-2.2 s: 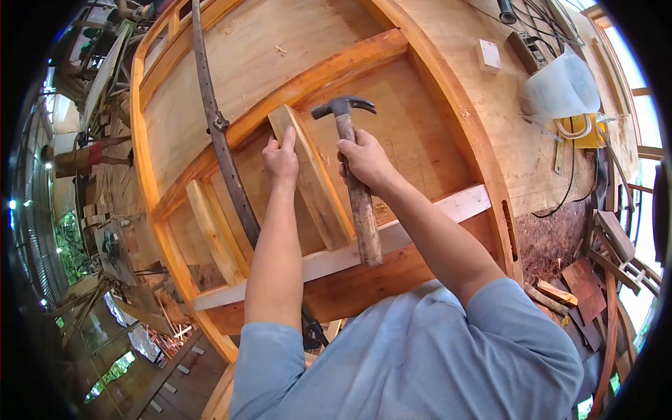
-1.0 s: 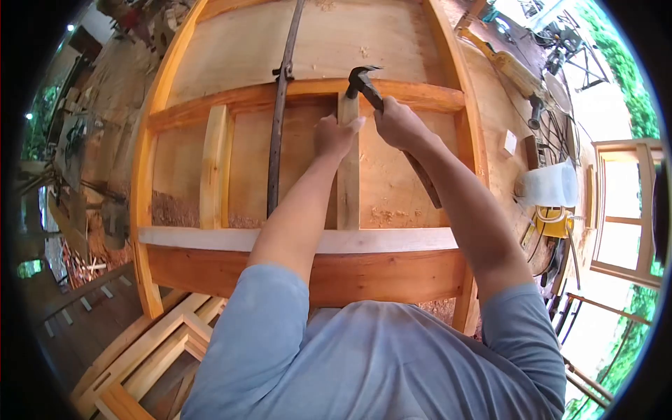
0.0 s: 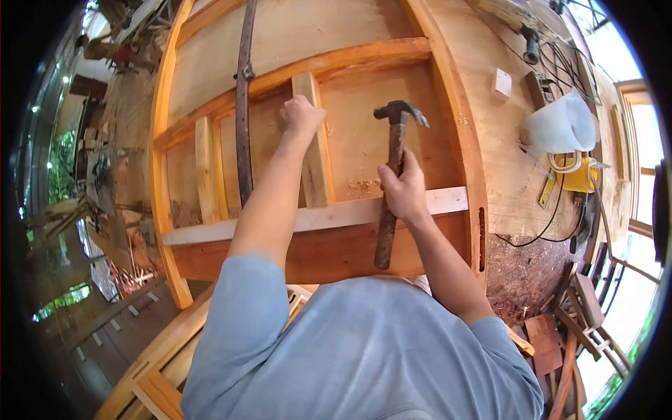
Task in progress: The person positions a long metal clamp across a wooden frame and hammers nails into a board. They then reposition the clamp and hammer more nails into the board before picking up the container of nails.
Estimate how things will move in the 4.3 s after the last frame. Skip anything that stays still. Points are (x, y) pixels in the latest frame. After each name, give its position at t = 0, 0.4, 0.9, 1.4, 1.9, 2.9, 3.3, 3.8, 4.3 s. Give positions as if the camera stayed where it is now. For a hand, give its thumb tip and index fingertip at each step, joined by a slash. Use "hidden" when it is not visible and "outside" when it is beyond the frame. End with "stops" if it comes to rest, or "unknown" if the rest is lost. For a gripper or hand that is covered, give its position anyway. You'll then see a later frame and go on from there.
claw hammer with wooden handle: (393, 176) (393, 216) (368, 248) (369, 243) (347, 236) (361, 218) (384, 212) (379, 214) (382, 217)
short pale wooden slat: (314, 142) (310, 139) (311, 143) (314, 144) (303, 149) (297, 147) (296, 150) (294, 148) (312, 139)
left hand: (322, 109)/(304, 107) (327, 165)/(310, 153) (325, 144)/(309, 128) (325, 144)/(309, 130) (312, 155)/(295, 147) (310, 158)/(294, 154) (314, 202)/(312, 202) (301, 145)/(312, 151) (331, 147)/(313, 133)
right hand: (384, 164)/(391, 156) (383, 200)/(384, 198) (358, 214)/(356, 222) (366, 210)/(367, 214) (342, 245)/(351, 235) (349, 221)/(365, 216) (368, 201)/(376, 205) (363, 197)/(371, 203) (368, 198)/(379, 203)

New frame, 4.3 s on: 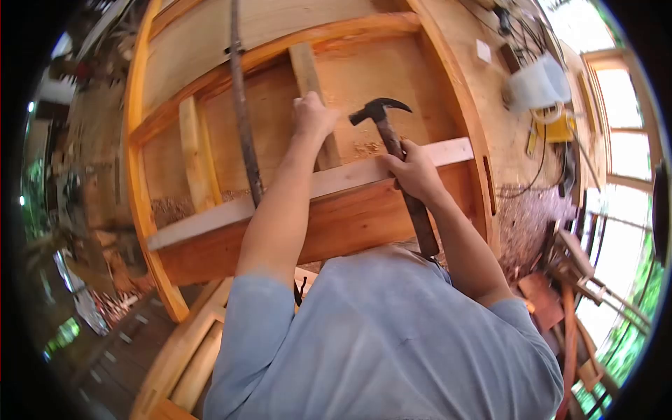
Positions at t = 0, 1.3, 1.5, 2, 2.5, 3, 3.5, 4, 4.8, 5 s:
claw hammer with wooden handle: (401, 170) (407, 149) (405, 155) (404, 162) stops
left hand: (336, 112)/(314, 101) (251, 288)/(257, 293) (287, 272)/(299, 273) (296, 270)/(297, 271) (292, 274)/(295, 276) (309, 273)/(312, 279) (310, 275)/(313, 282) (313, 279)/(314, 284) (322, 290)/(327, 291) (331, 285)/(334, 283)
right hand: (386, 152)/(395, 157) (393, 137)/(396, 141) (396, 151)/(403, 137) (416, 245)/(411, 239) (368, 295)/(365, 287) (296, 295)/(302, 288) (299, 298)/(303, 283) (293, 290)/(304, 277) (294, 282)/(306, 263) (294, 284)/(307, 267)

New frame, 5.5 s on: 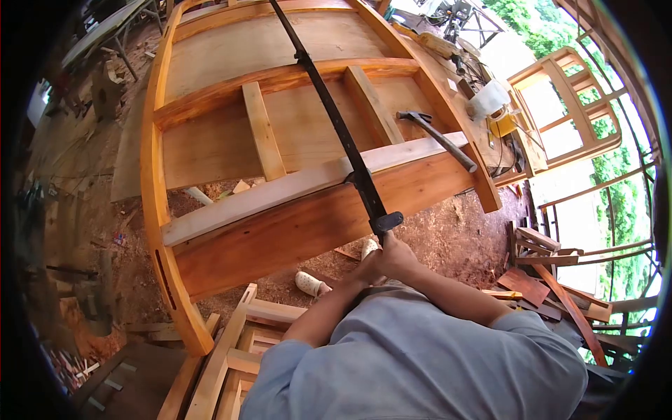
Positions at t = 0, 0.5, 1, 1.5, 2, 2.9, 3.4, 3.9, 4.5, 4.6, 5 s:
claw hammer with wooden handle: (440, 139) (440, 139) (440, 139) (440, 139) (440, 139) (440, 139) (440, 139) (440, 139) (443, 136) (450, 133) (451, 147)
left hand: (392, 262)/(394, 257) (391, 264)/(390, 262) (393, 259)/(392, 255) (391, 260)/(392, 257) (390, 267)/(392, 263) (319, 241)/(356, 242) (455, 209)/(471, 201) (434, 132)/(416, 132) (400, 135)/(380, 136) (402, 126)/(382, 131) (396, 135)/(380, 128)
right hand: (379, 247)/(385, 235) (379, 248)/(389, 239) (373, 248)/(386, 244) (375, 244)/(383, 242) (375, 245)/(382, 245) (419, 229)/(416, 233) (481, 214)/(476, 213) (515, 150)/(497, 161) (451, 144)/(448, 147) (462, 157)/(459, 154) (463, 157)/(460, 157)

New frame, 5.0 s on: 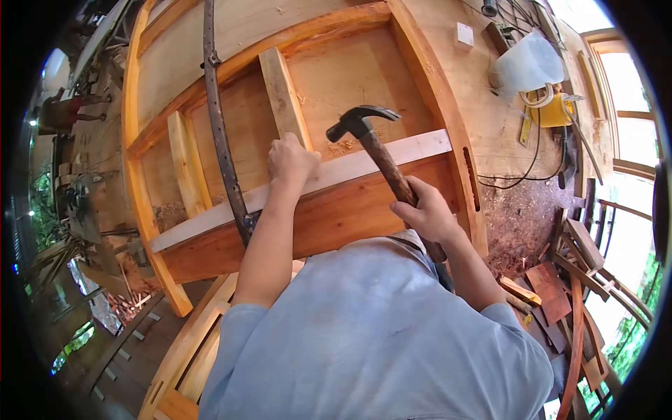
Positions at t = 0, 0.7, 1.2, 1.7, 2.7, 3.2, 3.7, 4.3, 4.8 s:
claw hammer with wooden handle: (391, 173) (402, 163) (362, 127) (325, 93) (290, 45) (352, 141) (347, 193) (485, 239) (509, 225)
short pale wooden slat: (286, 102) (291, 109) (297, 110) (295, 109) (297, 106) (297, 107) (299, 105) (288, 108) (284, 107)
left hand: (311, 151)/(290, 143) (293, 89)/(275, 85) (278, 59)/(268, 57) (281, 69)/(273, 68) (288, 75)/(271, 76) (290, 76)/(275, 74) (289, 76)/(275, 70) (302, 92)/(298, 87) (556, 90)/(555, 83)
right hand: (395, 202)/(400, 194) (394, 188)/(401, 182) (351, 138)/(360, 141) (308, 80)/(312, 86) (280, 70)/(292, 62) (335, 156)/(341, 153) (340, 202)/(354, 205) (478, 254)/(485, 252) (505, 240)/(509, 240)

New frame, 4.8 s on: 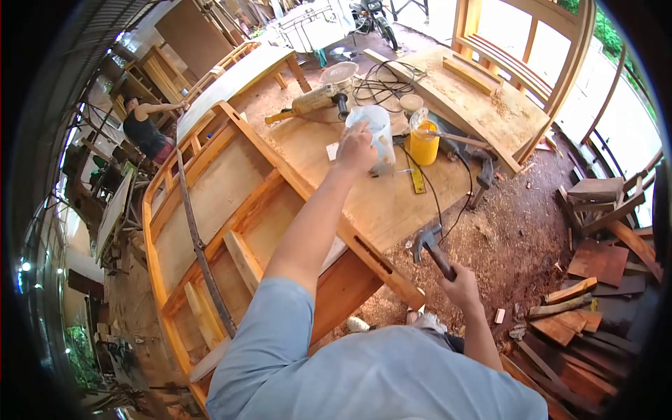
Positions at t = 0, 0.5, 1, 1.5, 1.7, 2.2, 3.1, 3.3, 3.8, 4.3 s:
claw hammer with wooden handle: (442, 262) (499, 332) (488, 333) (492, 314) (488, 322) hidden hidden hidden hidden (476, 238)
translucent plastic pitcher of nails: (371, 138) (358, 145) (364, 201) (375, 224) (362, 188) stops
left hand: (372, 141)/(371, 136) (364, 159)/(365, 161) (379, 228)/(382, 222) (381, 231)/(379, 231) (378, 216)/(379, 214) (376, 217)/(375, 214) (384, 224)/(383, 223) (385, 223)/(383, 222) (357, 185)/(355, 180) (360, 185)/(360, 180)
right hand: (442, 276)/(451, 273) (488, 338)/(492, 340) (482, 339)/(487, 343) (485, 322)/(486, 325) (480, 328)/(482, 332) (473, 316)/(475, 321) (472, 304)/(475, 305) (474, 306)/(478, 307) (490, 323)/(493, 325) (460, 239)/(458, 236)

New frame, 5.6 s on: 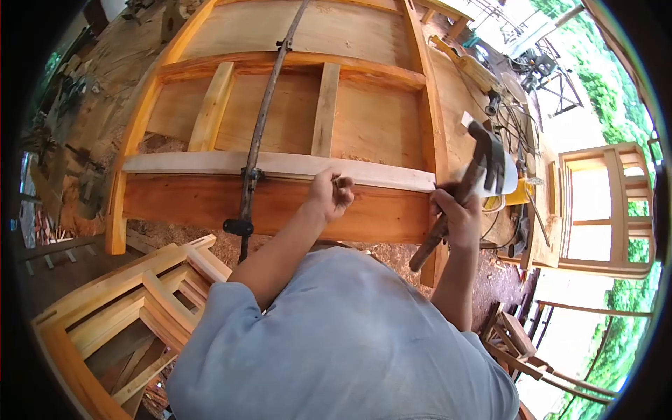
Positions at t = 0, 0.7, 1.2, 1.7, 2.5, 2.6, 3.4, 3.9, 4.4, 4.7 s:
claw hammer with wooden handle: (460, 194) (453, 248) (437, 241) (420, 227) (387, 226) (385, 222) (383, 196) (406, 209) (417, 218) (418, 222)
handful of small metal nails: (338, 185) (301, 180) (326, 208) (339, 247) (361, 208) (364, 201) (352, 192) (364, 202) (349, 200) (373, 215)
single metal nail: (435, 187) (426, 244) (410, 244) (393, 233) hidden hidden hidden (385, 206) (396, 214) (394, 218)
left hand: (338, 163)/(341, 173) (312, 175)/(304, 184) (317, 196)/(317, 198) (334, 211)/(320, 221) (359, 170)/(350, 182) (361, 170)/(356, 182) (344, 163)/(358, 182) (374, 185)/(362, 199) (358, 190)/(358, 195) (390, 215)/(386, 221)
right hand: (439, 191)/(438, 188) (429, 245)/(432, 242) (415, 243)/(417, 239) (397, 235)/(398, 230) (378, 231)/(380, 220) (376, 229)/(379, 219) (374, 207)/(379, 208) (383, 211)/(389, 210) (395, 218)/(398, 216) (396, 220)/(401, 222)

